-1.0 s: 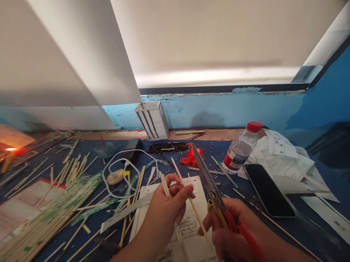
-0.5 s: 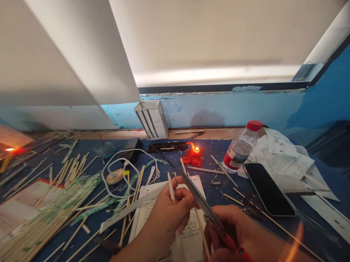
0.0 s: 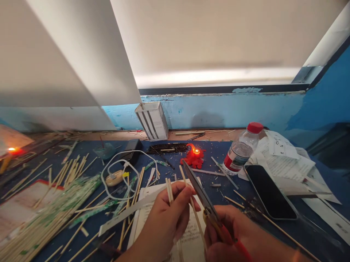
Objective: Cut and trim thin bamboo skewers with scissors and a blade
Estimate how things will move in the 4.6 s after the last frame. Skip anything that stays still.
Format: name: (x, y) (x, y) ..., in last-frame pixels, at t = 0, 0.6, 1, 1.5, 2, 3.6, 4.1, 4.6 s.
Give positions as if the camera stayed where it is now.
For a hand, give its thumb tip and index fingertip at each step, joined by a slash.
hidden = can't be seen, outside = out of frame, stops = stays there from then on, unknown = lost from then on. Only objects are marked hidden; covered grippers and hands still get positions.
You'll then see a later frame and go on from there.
red and yellow scissors: (213, 218) (214, 217) (216, 208) (217, 199) (218, 197) (228, 182) (220, 192) (212, 204)
small bunch of bamboo skewers: (184, 211) (184, 211) (185, 212) (189, 214) (190, 214) (191, 220) (179, 210) (180, 210)
left hand: (193, 186)/(194, 201) (194, 185)/(196, 203) (195, 186)/(197, 197) (205, 199)/(205, 216) (207, 201)/(205, 219) (210, 209)/(210, 214) (195, 186)/(197, 189) (196, 186)/(196, 188)
right hand: outside/(211, 245) outside/(211, 241) (211, 252)/(214, 233) (204, 235)/(217, 224) (203, 232)/(216, 221) (218, 199)/(221, 211) unknown

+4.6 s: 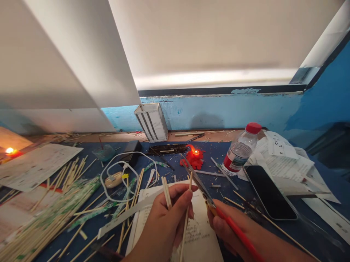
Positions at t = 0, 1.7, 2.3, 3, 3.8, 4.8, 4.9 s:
red and yellow scissors: (211, 205) hidden (211, 207) (209, 209) (209, 209) (209, 214) (209, 214)
left hand: (195, 187)/(196, 189) (189, 184)/(191, 191) (191, 186)/(189, 195) (190, 187)/(188, 196) (190, 187)/(187, 195) (189, 189)/(191, 197) (191, 189)/(191, 197)

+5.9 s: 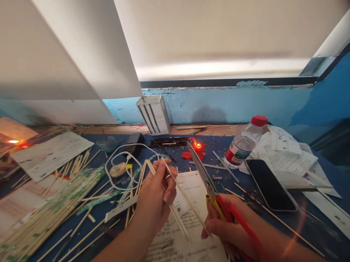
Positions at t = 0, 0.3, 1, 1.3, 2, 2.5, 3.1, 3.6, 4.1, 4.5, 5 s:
red and yellow scissors: (213, 195) (213, 197) (213, 193) (214, 193) (215, 190) (220, 181) (211, 192) (211, 194) (211, 195) (210, 195) (210, 198)
small bunch of bamboo skewers: (174, 196) (176, 196) (176, 195) (177, 197) (188, 203) (193, 208) (181, 206) stops
left hand: (168, 161)/(170, 163) (172, 161)/(172, 161) (174, 160)/(175, 163) (177, 162)/(177, 166) (194, 173)/(194, 186) (209, 191)/(209, 201) (190, 170)/(195, 182) (189, 170)/(193, 185) (188, 171)/(191, 187) (191, 173)/(193, 189) (190, 174)/(189, 193)
right hand: (202, 227)/(208, 231) (206, 238)/(205, 234) (206, 233)/(207, 233) (208, 235)/(208, 234) (205, 228)/(207, 230) (207, 208)/(212, 223) (208, 218)/(212, 219) (206, 217)/(209, 218) (206, 219)/(214, 213) (206, 215)/(216, 217) (205, 220)/(215, 219)

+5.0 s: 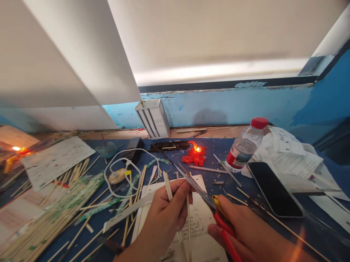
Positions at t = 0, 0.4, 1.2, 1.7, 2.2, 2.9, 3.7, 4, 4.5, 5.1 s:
red and yellow scissors: (212, 205) (212, 203) (214, 207) (219, 199) (215, 204) (217, 198) (218, 199) (217, 201) (214, 202) (215, 206)
left hand: (189, 181)/(189, 201) (191, 183)/(195, 198) (191, 183)/(195, 197) (190, 184)/(196, 197) (189, 180)/(193, 201) (177, 170)/(186, 172) (178, 170)/(183, 174) (178, 170)/(183, 175) (185, 175)/(188, 185) (191, 185)/(194, 207)
right hand: (207, 230)/(218, 227) (206, 225)/(219, 226) (207, 229)/(223, 234) (208, 222)/(218, 217) (209, 227)/(217, 222) (208, 216)/(218, 221) (209, 215)/(219, 222) (208, 216)/(219, 225) (207, 220)/(217, 225) (210, 234)/(220, 232)

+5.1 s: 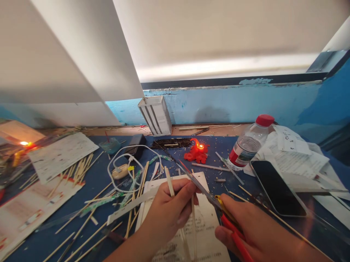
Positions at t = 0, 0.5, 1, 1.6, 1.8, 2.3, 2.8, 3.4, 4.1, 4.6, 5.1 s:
red and yellow scissors: (217, 203) (216, 207) (215, 210) (227, 194) (227, 196) (217, 205) (216, 206) (219, 210) (219, 210) (220, 212) (219, 213)
small bunch of bamboo skewers: (185, 211) (185, 209) (184, 208) (188, 213) (187, 214) (185, 214) (185, 214) (184, 218) (184, 216) (185, 218) (185, 220)
left hand: (194, 181)/(196, 203) (196, 182)/(196, 204) (195, 183)/(199, 200) (196, 187)/(208, 189) (196, 187)/(206, 189) (197, 193)/(201, 206) (199, 195)/(201, 210) (199, 201)/(199, 224) (197, 195)/(199, 211) (197, 200)/(201, 215) (199, 201)/(210, 211)
right hand: (212, 230)/(222, 228) (211, 236)/(218, 231) (208, 234)/(220, 235) (217, 211)/(229, 221) (220, 215)/(230, 221) (211, 238)/(222, 222) (209, 243)/(219, 226) (212, 245)/(222, 224) (214, 237)/(219, 217) (215, 246)/(221, 220) (215, 240)/(234, 240)

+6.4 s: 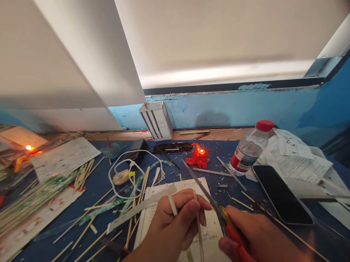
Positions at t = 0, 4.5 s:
red and yellow scissors: (222, 216) (212, 229)
long white paper sleeve: (338, 218) (305, 205)
left hand: (198, 201)/(211, 212) (216, 210)/(215, 226)
right hand: (215, 239)/(228, 243) (312, 164)/(315, 161)

